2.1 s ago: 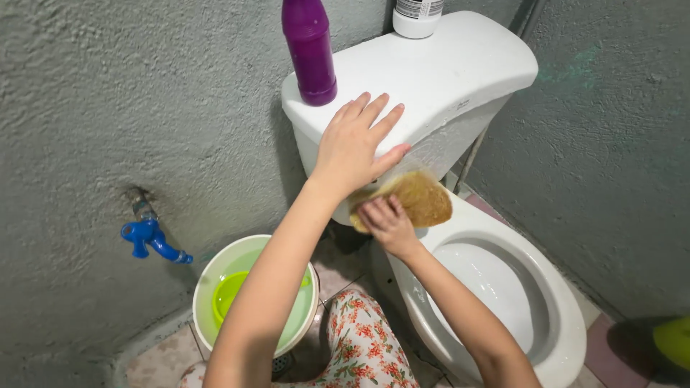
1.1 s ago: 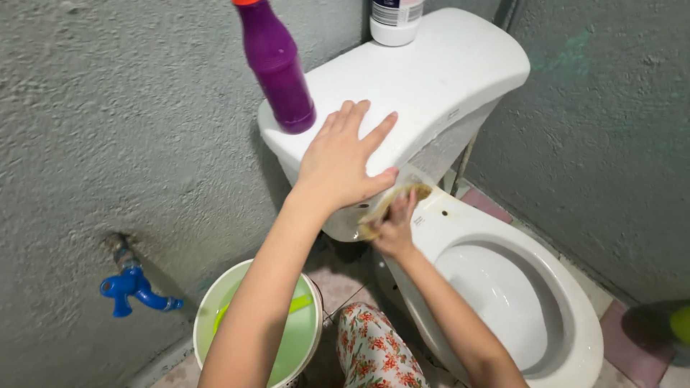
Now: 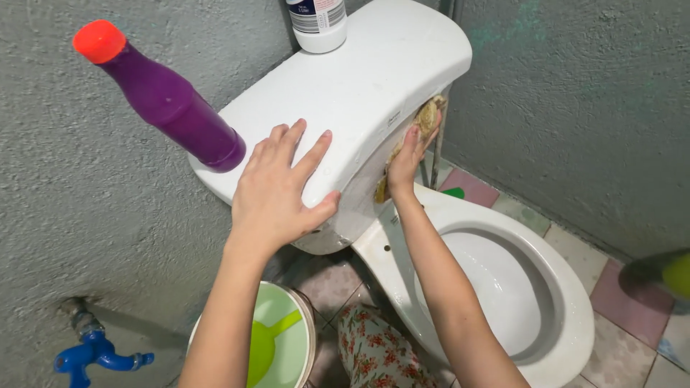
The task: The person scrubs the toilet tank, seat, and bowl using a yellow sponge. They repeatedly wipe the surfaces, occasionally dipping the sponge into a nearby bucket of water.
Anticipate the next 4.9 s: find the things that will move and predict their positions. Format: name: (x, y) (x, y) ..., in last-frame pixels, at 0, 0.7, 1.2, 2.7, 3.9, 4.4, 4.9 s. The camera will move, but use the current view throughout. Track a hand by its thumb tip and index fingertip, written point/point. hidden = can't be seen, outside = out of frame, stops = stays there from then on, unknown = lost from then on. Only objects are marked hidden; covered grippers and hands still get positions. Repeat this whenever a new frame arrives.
yellow sponge: (409, 145) (359, 207) (353, 226) (325, 249) (406, 145) (396, 175) (345, 241)
right hand: (412, 132)/(433, 113) (352, 203)/(379, 177) (367, 203)/(372, 194) (326, 252)/(347, 234) (430, 119)/(434, 114) (415, 148)/(418, 148) (368, 208)/(375, 207)

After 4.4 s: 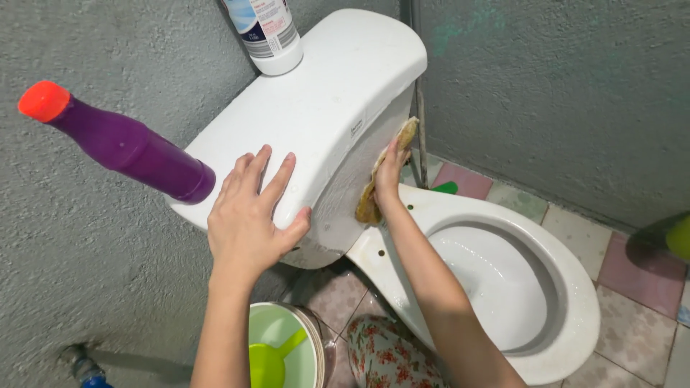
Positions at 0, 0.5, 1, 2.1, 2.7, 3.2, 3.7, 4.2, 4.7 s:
yellow sponge: (384, 170) (342, 243) (341, 247) (334, 181) (374, 99) (396, 116) (367, 207) (340, 236) (350, 152)
left hand: (304, 213)/(291, 156) (301, 204)/(287, 149) (302, 205)/(288, 149) (300, 209)/(289, 155) (301, 213)/(283, 176) (302, 214)/(285, 157) (301, 211)/(287, 152) (308, 210)/(291, 145) (307, 195)/(292, 123)
right hand: (397, 141)/(402, 140) (360, 207)/(368, 205) (350, 218)/(366, 203) (322, 188)/(351, 147) (357, 95)/(344, 72) (387, 116)/(411, 89) (381, 169)/(389, 168) (355, 197)/(372, 189) (370, 114)/(378, 97)

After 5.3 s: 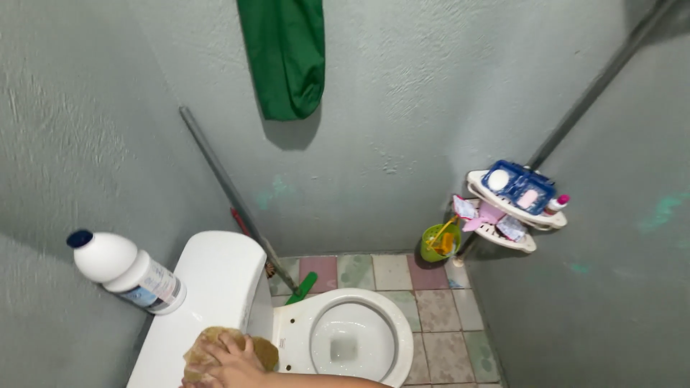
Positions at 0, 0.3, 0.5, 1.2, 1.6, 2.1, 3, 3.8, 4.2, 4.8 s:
yellow sponge: (229, 355) (236, 347) (226, 328) (224, 352) (241, 313) (234, 329) (237, 263) (238, 268) (271, 280) (285, 287)
left hand: (242, 366)/(211, 334) (248, 368)/(208, 340) outside/(202, 366) outside outside outside outside outside outside (253, 350)/(224, 344)
right hand: (207, 384)/(203, 376) (213, 377)/(201, 360) (207, 363)/(196, 347) (214, 387)/(198, 374) (218, 342)/(203, 332) (217, 357)/(199, 351) (217, 289)/(205, 278) (233, 294)/(214, 286) (262, 260)/(258, 262) (269, 266)/(267, 275)

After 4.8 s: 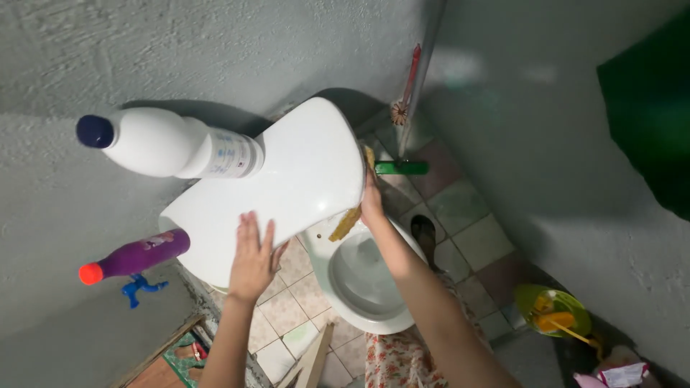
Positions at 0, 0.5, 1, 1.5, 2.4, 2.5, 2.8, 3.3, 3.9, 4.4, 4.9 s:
yellow sponge: (362, 198) (371, 178) (365, 172) (362, 171) (337, 200) (340, 199) (341, 197) (357, 199) (366, 187) (351, 188) (336, 214)
left hand: (284, 246)/(269, 219) (316, 225)/(309, 185) (317, 226)/(309, 187) (316, 230)/(307, 193) (320, 231)/(309, 193) (322, 227)/(313, 189) (325, 221)/(318, 182) (316, 229)/(308, 189) (316, 230)/(311, 191) (322, 231)/(314, 193) (322, 227)/(312, 191)
right hand: (371, 168)/(364, 164) (372, 164)/(364, 160) (364, 152)/(357, 149) (361, 150)/(348, 145) (355, 180)/(353, 172) (356, 186)/(350, 176) (356, 185)/(351, 176) (367, 178)/(362, 168) (368, 172)/(365, 162) (359, 156)/(349, 155) (354, 187)/(344, 190)

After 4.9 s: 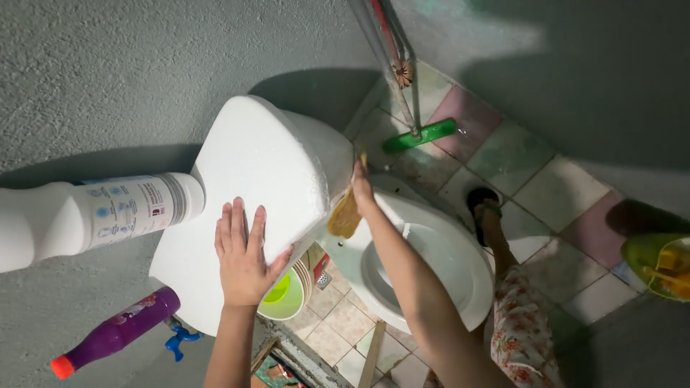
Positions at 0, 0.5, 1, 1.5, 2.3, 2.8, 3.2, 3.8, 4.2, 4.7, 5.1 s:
yellow sponge: (349, 200) (345, 217) (314, 228) (290, 163) (343, 116) (344, 103) (348, 96) (333, 95) (346, 111) (364, 134) (243, 197)
left hand: (290, 247)/(260, 209) (293, 246)/(260, 206) (289, 253)/(251, 215) (300, 252)/(262, 215) (307, 240)/(264, 204) (302, 241)/(258, 205) (301, 239)/(258, 199) (295, 237)/(246, 201) (287, 232)/(237, 198) (280, 239)/(224, 200) (260, 247)/(226, 241)
right hand: (359, 164)/(352, 170) (356, 186)/(359, 185) (295, 228)/(293, 206) (265, 150)/(244, 131) (300, 80)/(305, 96) (301, 67)/(300, 78) (349, 105)/(339, 107) (312, 86)/(315, 84) (316, 84)/(310, 93) (351, 119)/(345, 94) (262, 224)/(231, 211)

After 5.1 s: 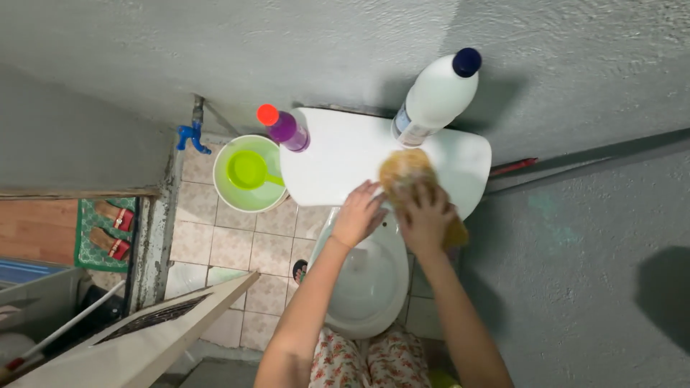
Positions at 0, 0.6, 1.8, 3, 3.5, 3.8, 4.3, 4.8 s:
yellow sponge: (419, 195) (368, 187) (353, 168) (398, 211) (397, 220) (418, 216) (422, 217) (377, 207)
white bottle with navy cap: (437, 98) (437, 98) (437, 98) (437, 98) (437, 98) (391, 123) (388, 122) (315, 116)
left hand: (382, 213)/(382, 192) (321, 200)/(318, 179) (321, 213)/(316, 167) (321, 218)/(316, 164) (374, 192)/(341, 139) (395, 157)/(368, 113) (401, 150)/(372, 113) (347, 152)/(302, 122)
right hand: (401, 210)/(402, 187) (357, 207)/(352, 187) (331, 176)/(341, 161) (388, 211)/(394, 189) (389, 214)/(395, 194) (403, 209)/(416, 190) (407, 212)/(420, 192) (363, 212)/(368, 188)

